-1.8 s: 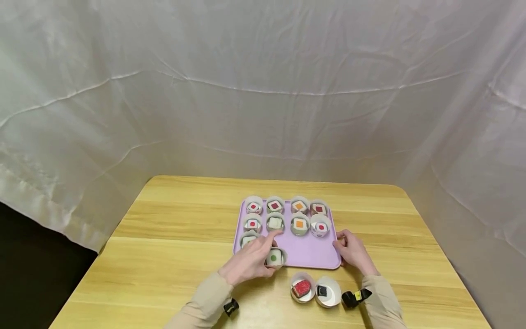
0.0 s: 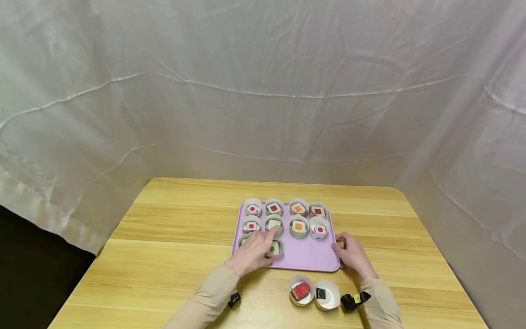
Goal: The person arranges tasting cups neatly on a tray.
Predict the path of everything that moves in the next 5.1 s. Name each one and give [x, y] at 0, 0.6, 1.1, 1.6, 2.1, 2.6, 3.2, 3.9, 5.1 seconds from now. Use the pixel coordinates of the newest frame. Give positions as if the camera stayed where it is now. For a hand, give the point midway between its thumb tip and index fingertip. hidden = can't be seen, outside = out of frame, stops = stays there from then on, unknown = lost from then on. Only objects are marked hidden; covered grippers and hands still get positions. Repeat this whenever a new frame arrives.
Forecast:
left hand: [279, 243] [279, 244] [280, 241] [278, 244] [238, 214] [234, 227] [238, 231] stops
right hand: [336, 244] [336, 243] [335, 243] [336, 243] [336, 243] [336, 243] [336, 243] [337, 241] [298, 257]

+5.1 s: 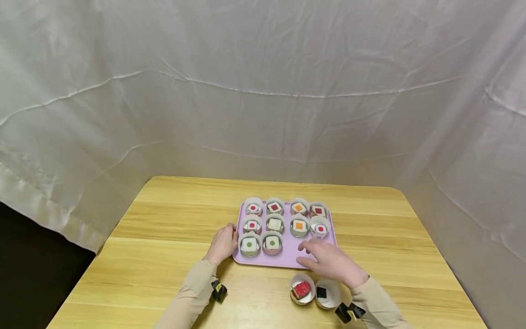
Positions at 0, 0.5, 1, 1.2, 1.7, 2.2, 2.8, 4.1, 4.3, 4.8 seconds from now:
paper cup with red-topped sushi piece: [302, 290] [302, 290] [302, 290] [302, 290] [302, 290] [301, 289] [303, 280] [306, 245] [305, 243] [301, 243]
right hand: [299, 256] [292, 273] [290, 286] [289, 289] [290, 298] [296, 296] [299, 283] [300, 245] stops

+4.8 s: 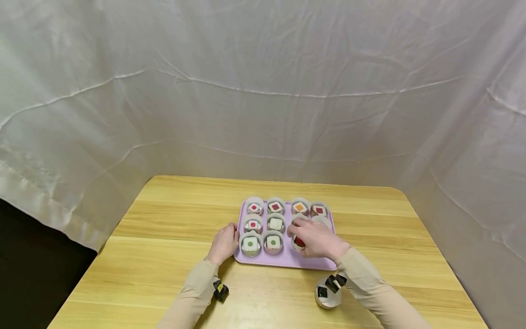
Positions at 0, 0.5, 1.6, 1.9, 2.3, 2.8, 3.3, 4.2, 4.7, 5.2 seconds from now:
right hand: [300, 245] [299, 246] [299, 248] [299, 249] [298, 248] [299, 246] [309, 251] [313, 275] [315, 280] [314, 284]

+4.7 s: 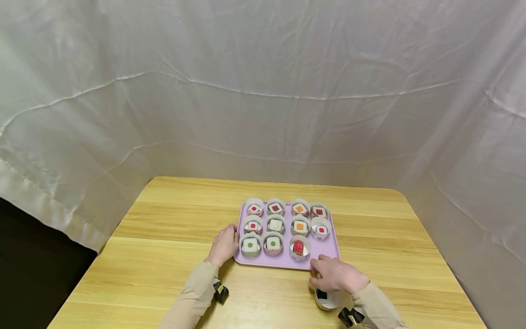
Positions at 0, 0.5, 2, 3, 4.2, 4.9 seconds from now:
paper cup with black sushi piece: [328, 295] [328, 295] [328, 294] [330, 278] [330, 256] [330, 253]
right hand: [315, 281] [314, 285] [322, 301] [323, 281] [321, 254] [320, 247]

